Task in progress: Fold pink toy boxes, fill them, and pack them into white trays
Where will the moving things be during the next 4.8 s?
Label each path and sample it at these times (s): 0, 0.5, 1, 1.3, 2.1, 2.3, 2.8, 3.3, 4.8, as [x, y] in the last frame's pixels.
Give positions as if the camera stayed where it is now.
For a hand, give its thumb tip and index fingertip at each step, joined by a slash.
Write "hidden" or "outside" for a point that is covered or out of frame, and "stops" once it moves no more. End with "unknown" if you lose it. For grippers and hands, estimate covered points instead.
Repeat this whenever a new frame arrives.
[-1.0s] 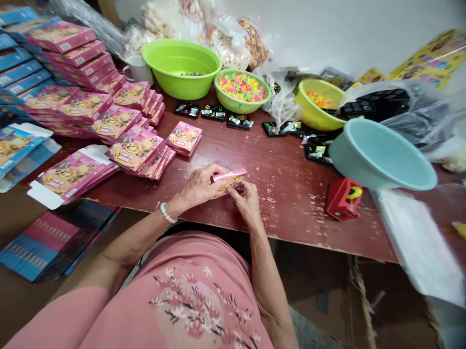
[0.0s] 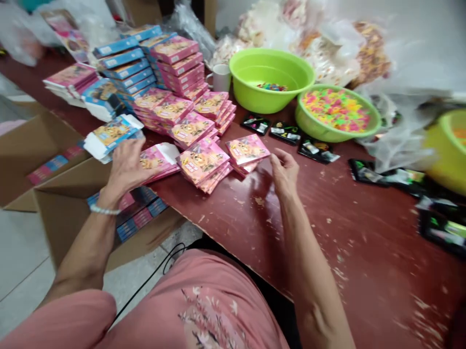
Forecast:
pink toy box: [153, 160] [150, 162] [155, 181] [226, 232] [249, 292] [253, 288] [271, 289] [270, 271] [272, 271]
left hand: [164, 168]/[148, 142] [160, 172]/[150, 144] [171, 193]/[154, 148] [235, 245]/[241, 213] [231, 318]/[252, 305] [239, 305]/[267, 281] [239, 330]/[280, 262] [262, 296]/[273, 275] [272, 266]/[264, 259]
right hand: [269, 153]/[272, 150] [279, 191]/[282, 186] [250, 231]/[251, 211] [235, 243]/[239, 221] [258, 262]/[268, 250] [265, 267]/[276, 268] [275, 302]/[259, 293] [278, 274]/[276, 269] [295, 278]/[288, 256]

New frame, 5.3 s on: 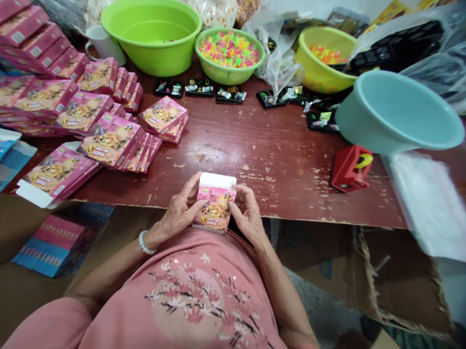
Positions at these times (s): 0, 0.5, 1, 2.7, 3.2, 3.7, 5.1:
pink toy box: [214, 206] [215, 214] [214, 219] [217, 221] [218, 218] [218, 217] [213, 177]
left hand: [207, 201]/[200, 172] [211, 193]/[210, 189] [211, 201]/[209, 193] [211, 211]/[220, 203] [213, 202]/[217, 199] [212, 199]/[215, 196] [194, 181]/[200, 168]
right hand: [229, 201]/[233, 188] [230, 198]/[236, 194] [230, 203]/[236, 199] [229, 209]/[224, 201] [363, 174]/[362, 181] unknown

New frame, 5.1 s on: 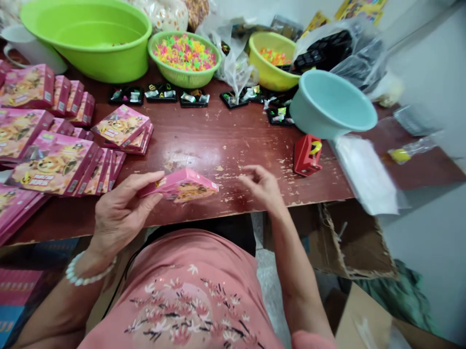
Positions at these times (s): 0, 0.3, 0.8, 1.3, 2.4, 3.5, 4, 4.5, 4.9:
pink toy box: [182, 185] [181, 177] [189, 176] [189, 179] [182, 182] [183, 171] [186, 175] [184, 176] [182, 180]
black tray of small toys: [280, 116] [280, 116] [282, 116] [249, 145] [229, 159] [207, 164] [208, 171] [206, 173] hidden
left hand: [163, 193]/[167, 178] [156, 190]/[169, 186] [192, 189]/[183, 163] [189, 193]/[182, 161] [191, 194]/[179, 162] [186, 191]/[177, 154] [188, 196]/[186, 156] [187, 197]/[186, 166] [182, 192]/[185, 171]
right hand: [239, 177]/[241, 169] [275, 131]/[276, 125] [271, 127]/[274, 121] [242, 160]/[241, 155] [182, 189]/[181, 188] [207, 183]/[206, 150] [205, 193]/[203, 155] [207, 180]/[211, 175] [200, 182]/[201, 171]

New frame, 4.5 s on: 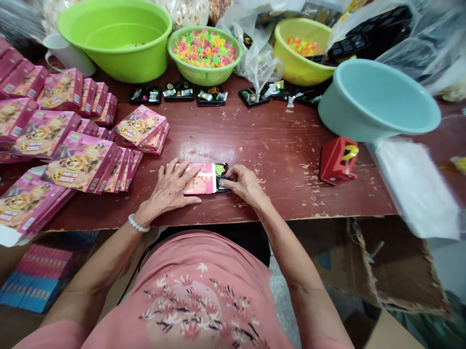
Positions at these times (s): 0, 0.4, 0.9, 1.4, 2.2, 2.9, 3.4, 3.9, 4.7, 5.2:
pink toy box: [197, 178] [195, 183] [199, 225] [196, 232] [198, 233] [201, 223] [202, 186] [202, 185] [200, 186] [203, 184]
left hand: [199, 199]/[199, 168] [194, 195]/[198, 174] [195, 225]/[178, 199] [185, 217]/[178, 207] [192, 213]/[189, 215] [194, 210]/[194, 210] [194, 187]/[195, 183] [195, 187]/[197, 183] [195, 188]/[201, 183] [196, 185]/[204, 174]
right hand: [220, 183]/[225, 179] [213, 188]/[214, 175] [213, 215]/[219, 206] [212, 214]/[217, 207] [210, 215]/[218, 215] [254, 196]/[252, 193] unknown

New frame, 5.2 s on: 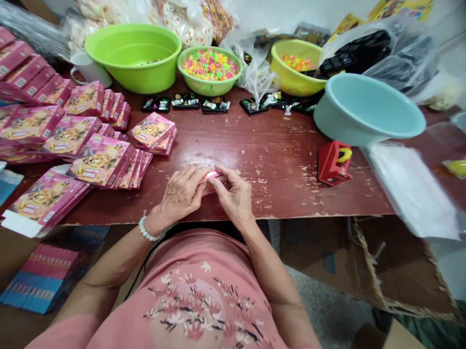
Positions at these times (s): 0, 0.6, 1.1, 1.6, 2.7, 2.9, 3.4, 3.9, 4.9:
pink toy box: [210, 181] [201, 168] [175, 145] [151, 124] stops
pink toy box: [42, 199] [42, 199] [42, 199] [43, 187] [179, 218] [185, 200] [204, 202] [204, 216] [205, 221]
left hand: [203, 182]/[211, 172] [190, 166]/[184, 165] [67, 184]/[32, 173] [68, 193]/[37, 170] [164, 232]/[200, 213] [189, 223]/[206, 204] [201, 202]/[188, 178] [194, 199]/[194, 197] [201, 201]/[199, 204]

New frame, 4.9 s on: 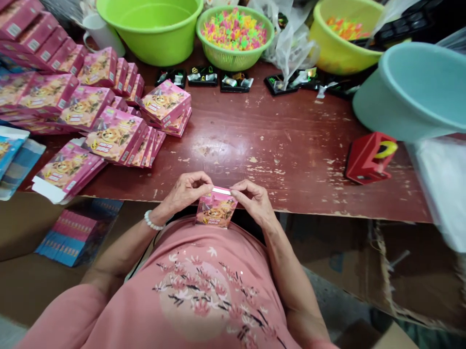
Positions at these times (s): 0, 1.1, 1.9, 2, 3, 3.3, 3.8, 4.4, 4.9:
pink toy box: [216, 207] [217, 212] [212, 211] [215, 211] [209, 175] [201, 160] [207, 165] [208, 163] [210, 161]
black tray of small toys: [280, 85] [280, 85] [280, 85] [280, 85] [280, 85] [280, 85] [281, 86] [278, 86] [281, 110]
left hand: [213, 187]/[211, 190] [213, 197]/[211, 197] [209, 201]/[213, 198] [209, 202]/[213, 199] [188, 176]/[190, 165] [181, 174]/[195, 167] [206, 176]/[211, 153] [207, 175]/[212, 155] [207, 173]/[210, 155]
right hand: [231, 191]/[231, 194] [383, 165]/[391, 171] [222, 205]/[224, 195] [222, 205]/[226, 192] [243, 188]/[249, 171] [273, 127]/[272, 126] [293, 97]/[294, 88] [286, 96]/[281, 91] [288, 120]/[284, 121]

